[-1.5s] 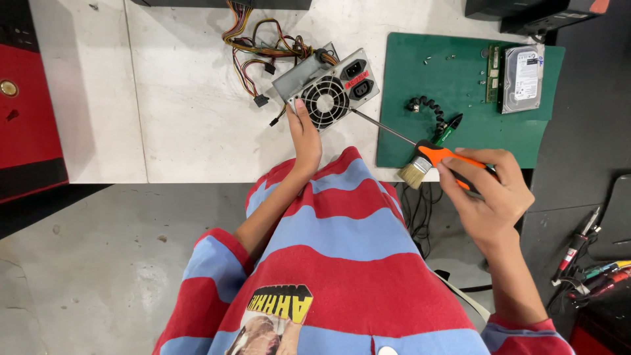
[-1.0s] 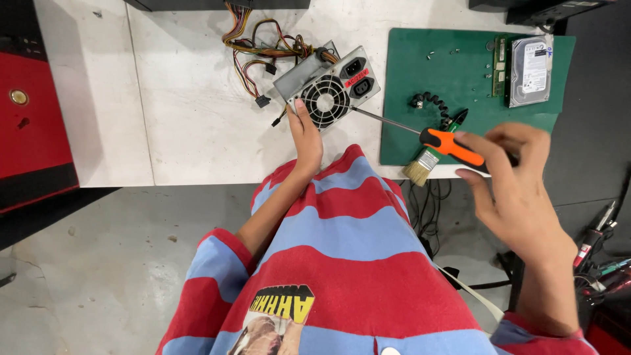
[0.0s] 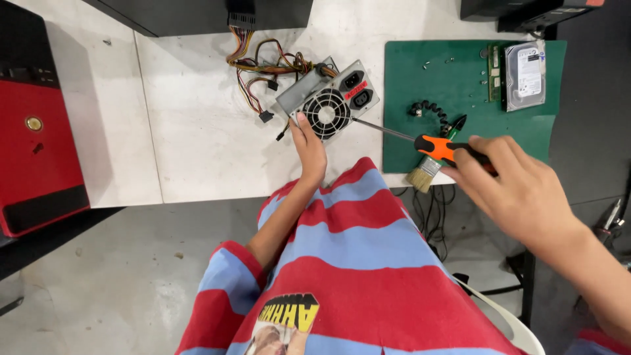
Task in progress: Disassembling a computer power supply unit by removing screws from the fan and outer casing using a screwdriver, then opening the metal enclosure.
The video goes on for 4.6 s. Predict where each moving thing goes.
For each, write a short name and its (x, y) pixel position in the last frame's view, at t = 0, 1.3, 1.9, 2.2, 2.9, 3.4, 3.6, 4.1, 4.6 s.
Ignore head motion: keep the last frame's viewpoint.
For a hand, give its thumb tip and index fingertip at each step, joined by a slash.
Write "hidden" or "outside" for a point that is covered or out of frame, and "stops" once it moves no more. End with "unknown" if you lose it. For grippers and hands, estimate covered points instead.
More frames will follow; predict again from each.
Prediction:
orange and black screwdriver: (423, 143) (420, 134) (420, 127) (420, 122) (415, 133) (397, 137) (401, 139) (413, 147) (414, 140)
right hand: (449, 166)/(464, 159) (474, 150)/(439, 122) (450, 144)/(483, 106) (454, 138)/(456, 99) (435, 151)/(441, 137) (416, 153)/(415, 152) (407, 156)/(415, 154) (441, 171)/(419, 169) (466, 164)/(420, 149)

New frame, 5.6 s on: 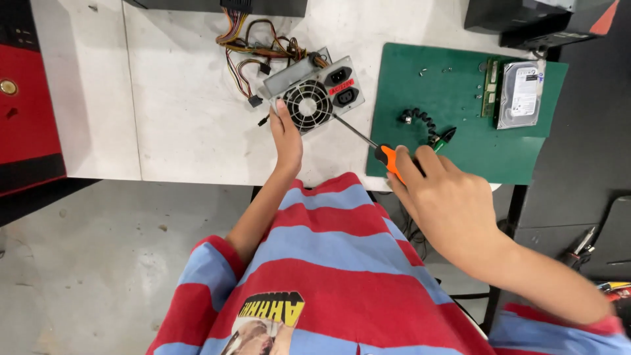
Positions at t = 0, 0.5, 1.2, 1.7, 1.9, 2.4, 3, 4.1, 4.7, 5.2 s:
power supply unit with cables: (314, 93) (313, 93) (313, 82) (315, 90) (315, 92) (317, 87) (319, 89) (312, 76) (310, 79) (311, 82)
orange and black screwdriver: (382, 152) (390, 158) (383, 144) (390, 148) (395, 137) (397, 141) (396, 168) (406, 155) (416, 144) (439, 179)
left hand: (279, 105)/(273, 100) (280, 107)/(271, 100) (281, 94)/(279, 85) (286, 103)/(285, 93) (285, 106)/(285, 91) (285, 101)/(279, 98) (290, 108)/(282, 102) (292, 108)/(281, 100) (296, 113)/(283, 105) (302, 116)/(285, 108)
right hand: (394, 172)/(405, 155) (446, 191)/(400, 156) (391, 172)/(402, 157) (419, 162)/(408, 164) (418, 147)/(419, 147) (416, 157)/(432, 150) (402, 185)/(413, 172) (411, 175)/(430, 165) (425, 158)/(441, 162) (443, 190)/(446, 204)

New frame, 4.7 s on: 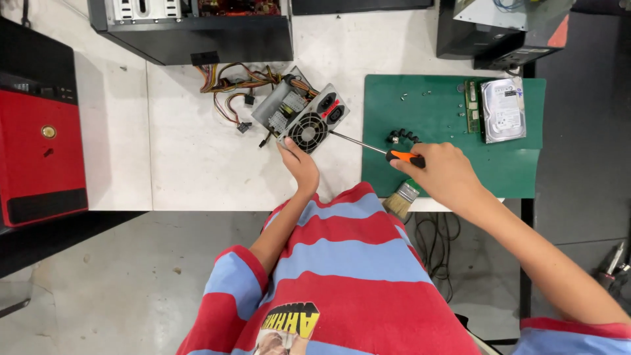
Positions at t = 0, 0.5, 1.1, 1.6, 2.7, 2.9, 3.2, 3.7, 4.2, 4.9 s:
power supply unit with cables: (301, 112) (301, 115) (318, 123) stops
orange and black screwdriver: (390, 155) (419, 187) (478, 184) (490, 199) (460, 181) (451, 175) (428, 185) (414, 189) (396, 198) (402, 214)
small metal screw: hidden hidden hidden hidden hidden hidden hidden hidden (334, 126) (340, 142)
left hand: (287, 141)/(276, 136) (291, 142)/(278, 138) (336, 168)/(322, 151) (394, 95)/(398, 93) (405, 120)/(406, 118) (398, 122)/(392, 125) (350, 124)/(346, 122) (337, 123)/(339, 114) (333, 127)/(334, 117) (341, 142)/(338, 136)
right hand: (399, 166)/(417, 170) (424, 197)/(431, 212) (480, 195)/(479, 204) (488, 209)/(495, 217) (462, 194)/(469, 198) (455, 186)/(460, 188) (438, 197)/(439, 188) (419, 208)/(433, 194) (403, 216)/(414, 201) (415, 224)/(421, 224)

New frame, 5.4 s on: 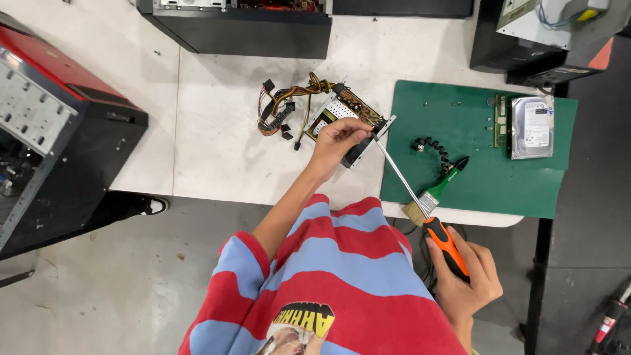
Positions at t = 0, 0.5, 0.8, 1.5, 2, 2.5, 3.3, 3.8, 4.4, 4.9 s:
power supply unit with cables: (347, 120) (347, 120) (347, 120) (347, 120) (346, 124) (344, 120) (364, 139) stops
orange and black screwdriver: (431, 223) (431, 226) (432, 227) (428, 221) (450, 228) (459, 227) (425, 225) (426, 220) (419, 198) (422, 194)
small metal screw: (374, 135) (375, 134) (377, 136) (376, 142) (428, 135) (441, 133) (367, 167) (356, 162) stops
left hand: (366, 134)/(370, 129) (371, 133)/(374, 130) (375, 134)/(377, 132) (377, 137)/(378, 139) (364, 171)/(359, 140) (357, 150)/(350, 135) (339, 160)/(348, 153) (345, 162)/(351, 154) (351, 164)/(353, 153) (351, 165)/(352, 153)
right hand: (432, 237)/(453, 232) (433, 241)/(454, 238) (434, 240)/(455, 240) (437, 236)/(435, 229) (459, 244)/(453, 235) (467, 244)/(462, 236) (428, 237)/(436, 227) (434, 237)/(443, 224) (450, 232)/(466, 215) (443, 215)/(476, 212)

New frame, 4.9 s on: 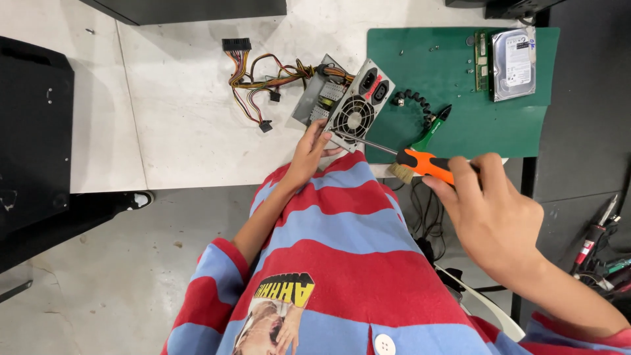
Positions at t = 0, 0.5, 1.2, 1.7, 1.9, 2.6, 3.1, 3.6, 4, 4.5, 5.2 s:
orange and black screwdriver: (404, 156) (405, 160) (397, 169) (414, 175) (423, 179) (432, 189) (434, 187) (436, 180) (431, 186) (433, 183) (431, 178)
small metal screw: (332, 130) (334, 130) (328, 130) (339, 138) (346, 139) (355, 145) stops
left hand: (329, 133)/(329, 119) (327, 136)/(328, 119) (330, 137)/(333, 122) (338, 145)/(340, 131) (341, 146)/(342, 132) (351, 151)/(349, 136) stops
right hand: (427, 175)/(461, 168) (427, 182)/(459, 164) (420, 181)/(423, 180) (464, 180)/(423, 179) (435, 203)/(440, 191) (469, 205)/(452, 187) (445, 204)/(446, 191) (468, 196)/(482, 178) (447, 203)/(469, 201) (436, 204)/(447, 208) (451, 199)/(459, 185)

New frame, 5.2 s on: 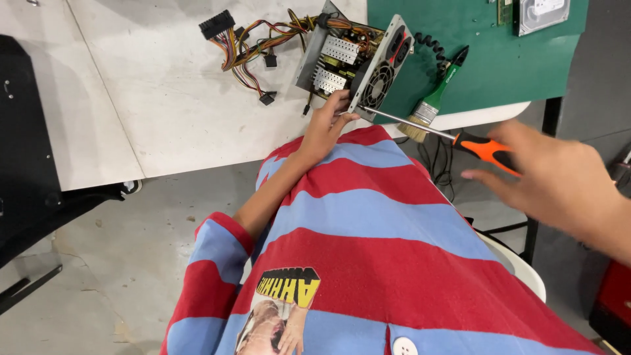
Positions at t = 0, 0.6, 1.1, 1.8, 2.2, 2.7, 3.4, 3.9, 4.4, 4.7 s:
power supply unit with cables: (353, 62) (351, 59) (352, 61) (355, 60) (355, 62) (354, 60) (326, 51) (338, 49) stops
orange and black screwdriver: (459, 141) (450, 141) (445, 155) (455, 150) (446, 159) (440, 164) (508, 48) (460, 53) (509, 89) (527, 109)
left hand: (355, 114)/(352, 94) (353, 112)/(349, 89) (351, 110)/(347, 89) (355, 117)/(350, 93) (355, 117)/(351, 94) (350, 119)/(345, 94) (317, 100)/(308, 79) (350, 112)/(340, 93) outside outside
right hand: (484, 164)/(493, 146) (461, 159)/(494, 145) (492, 164)/(485, 155) (477, 157)/(486, 160) (462, 176)/(466, 159) (477, 185)/(457, 168) (499, 71)/(508, 51) (454, 68)/(464, 52) (512, 109)/(511, 85) (524, 131)/(530, 102)

